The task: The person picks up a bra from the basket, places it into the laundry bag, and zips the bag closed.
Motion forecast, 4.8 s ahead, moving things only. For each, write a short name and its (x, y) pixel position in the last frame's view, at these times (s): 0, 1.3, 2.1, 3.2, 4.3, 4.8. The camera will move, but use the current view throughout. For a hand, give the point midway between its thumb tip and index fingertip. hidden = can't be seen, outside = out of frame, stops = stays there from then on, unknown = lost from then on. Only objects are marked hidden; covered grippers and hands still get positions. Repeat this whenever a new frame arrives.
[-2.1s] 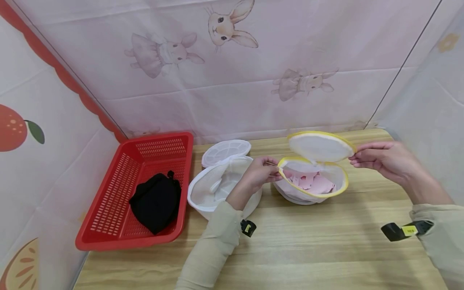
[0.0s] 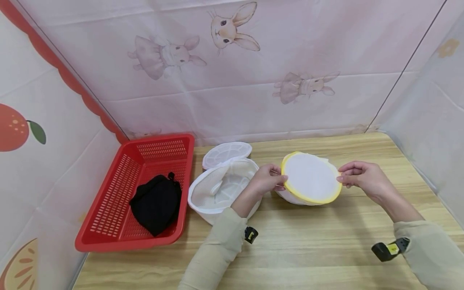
yellow-trimmed mesh laundry bag: (309, 180) (308, 191) (305, 196) (304, 200) (307, 201) (304, 196)
left hand: (282, 176) (282, 181) (298, 160) (301, 167) (284, 167) (277, 163)
right hand: (334, 175) (325, 175) (320, 177) (315, 177) (328, 180) (335, 185)

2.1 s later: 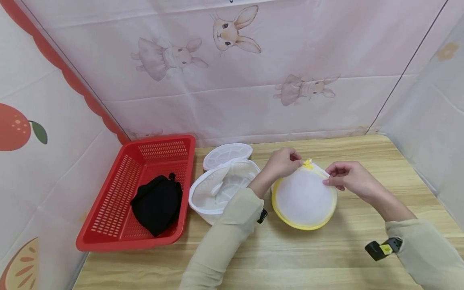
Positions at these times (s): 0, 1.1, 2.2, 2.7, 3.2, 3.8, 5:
left hand: (298, 161) (301, 168) (284, 168) (278, 164) (286, 167) (295, 170) (275, 164)
right hand: (320, 178) (315, 178) (328, 181) (335, 187) (320, 176) (307, 177) (331, 175)

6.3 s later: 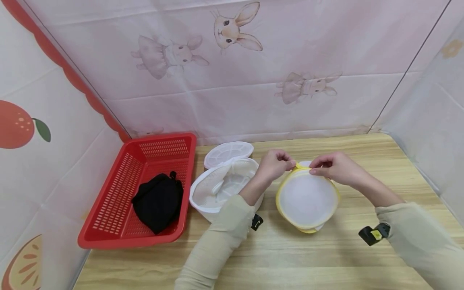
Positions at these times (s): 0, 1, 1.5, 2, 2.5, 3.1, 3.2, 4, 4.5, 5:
yellow-trimmed mesh laundry bag: (307, 197) (309, 199) (311, 193) (310, 191) (310, 193) (314, 196) stops
left hand: (291, 164) (286, 166) (277, 165) (274, 163) (286, 162) (297, 165) (297, 166) (289, 165) stops
right hand: (306, 171) (311, 169) (324, 168) (332, 174) (323, 176) (308, 171) (308, 171) (317, 167) (328, 169) (325, 170)

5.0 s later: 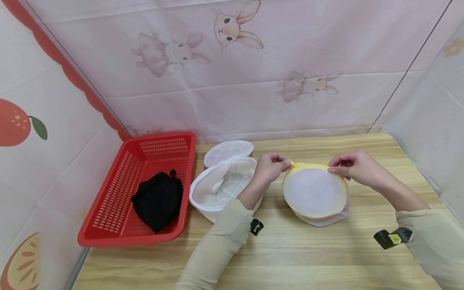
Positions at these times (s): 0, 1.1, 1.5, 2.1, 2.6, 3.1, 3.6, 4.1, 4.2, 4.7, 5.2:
yellow-trimmed mesh laundry bag: (316, 194) (317, 196) (317, 196) (315, 191) (315, 188) (316, 184) (327, 175) (329, 177) (328, 179) stops
left hand: (287, 163) (295, 162) (293, 163) (281, 160) (282, 158) (278, 157) (265, 159) (260, 159) (260, 159) (257, 161) (253, 158)
right hand: (325, 169) (309, 167) (312, 165) (324, 161) (330, 160) (337, 160) (357, 162) (359, 171) (358, 173) (354, 179) (356, 178)

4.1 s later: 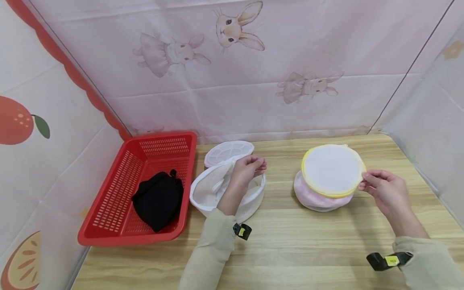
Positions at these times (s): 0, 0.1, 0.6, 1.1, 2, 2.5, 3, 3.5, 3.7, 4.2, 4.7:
left hand: (261, 159) (260, 160) (257, 161) (253, 159) (234, 159) (217, 161) (205, 163) (189, 164) (184, 164) (167, 161) (155, 161)
right hand: (359, 173) (357, 174) (354, 180) (355, 180) (348, 174) (327, 176) (302, 176) (277, 182) (270, 182) (261, 182) (262, 184)

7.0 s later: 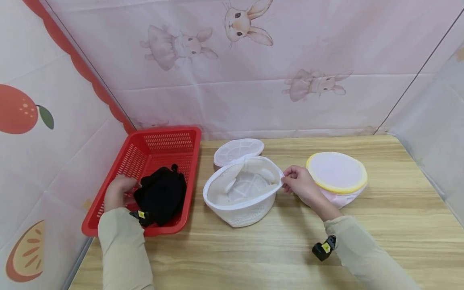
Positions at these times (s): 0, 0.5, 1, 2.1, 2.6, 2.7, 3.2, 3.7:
black bra: (161, 195) hidden hidden (169, 181) (169, 175) stops

